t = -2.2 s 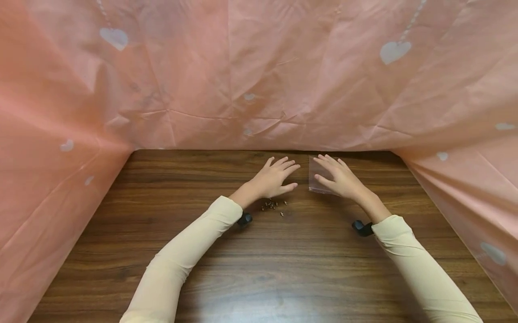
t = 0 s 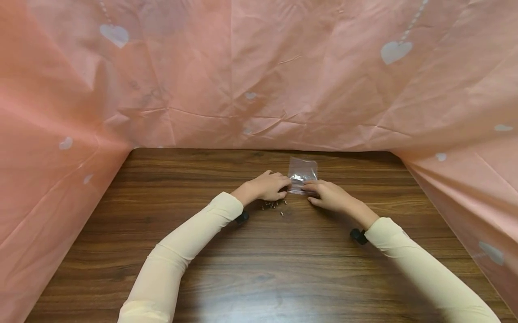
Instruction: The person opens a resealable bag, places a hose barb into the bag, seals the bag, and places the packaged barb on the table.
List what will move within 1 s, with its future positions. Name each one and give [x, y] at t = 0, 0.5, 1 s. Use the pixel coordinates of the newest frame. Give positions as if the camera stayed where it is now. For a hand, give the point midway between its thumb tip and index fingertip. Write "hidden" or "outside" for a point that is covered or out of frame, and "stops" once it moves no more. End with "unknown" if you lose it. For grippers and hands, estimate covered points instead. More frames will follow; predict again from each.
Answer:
clear resealable plastic bag: [303, 176] [288, 175] [280, 174]
left hand: [295, 190] [283, 188] [276, 188]
right hand: [309, 193] [296, 191] [290, 188]

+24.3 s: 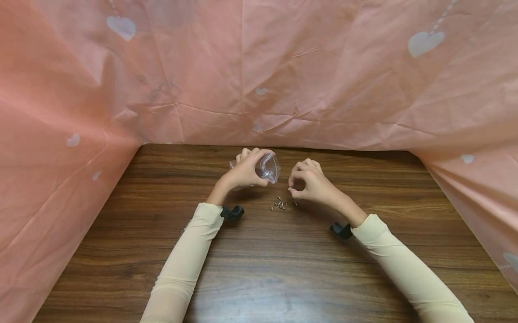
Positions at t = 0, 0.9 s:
small metal hose barb: [289, 188] [284, 162]
right hand: [296, 189] [292, 163]

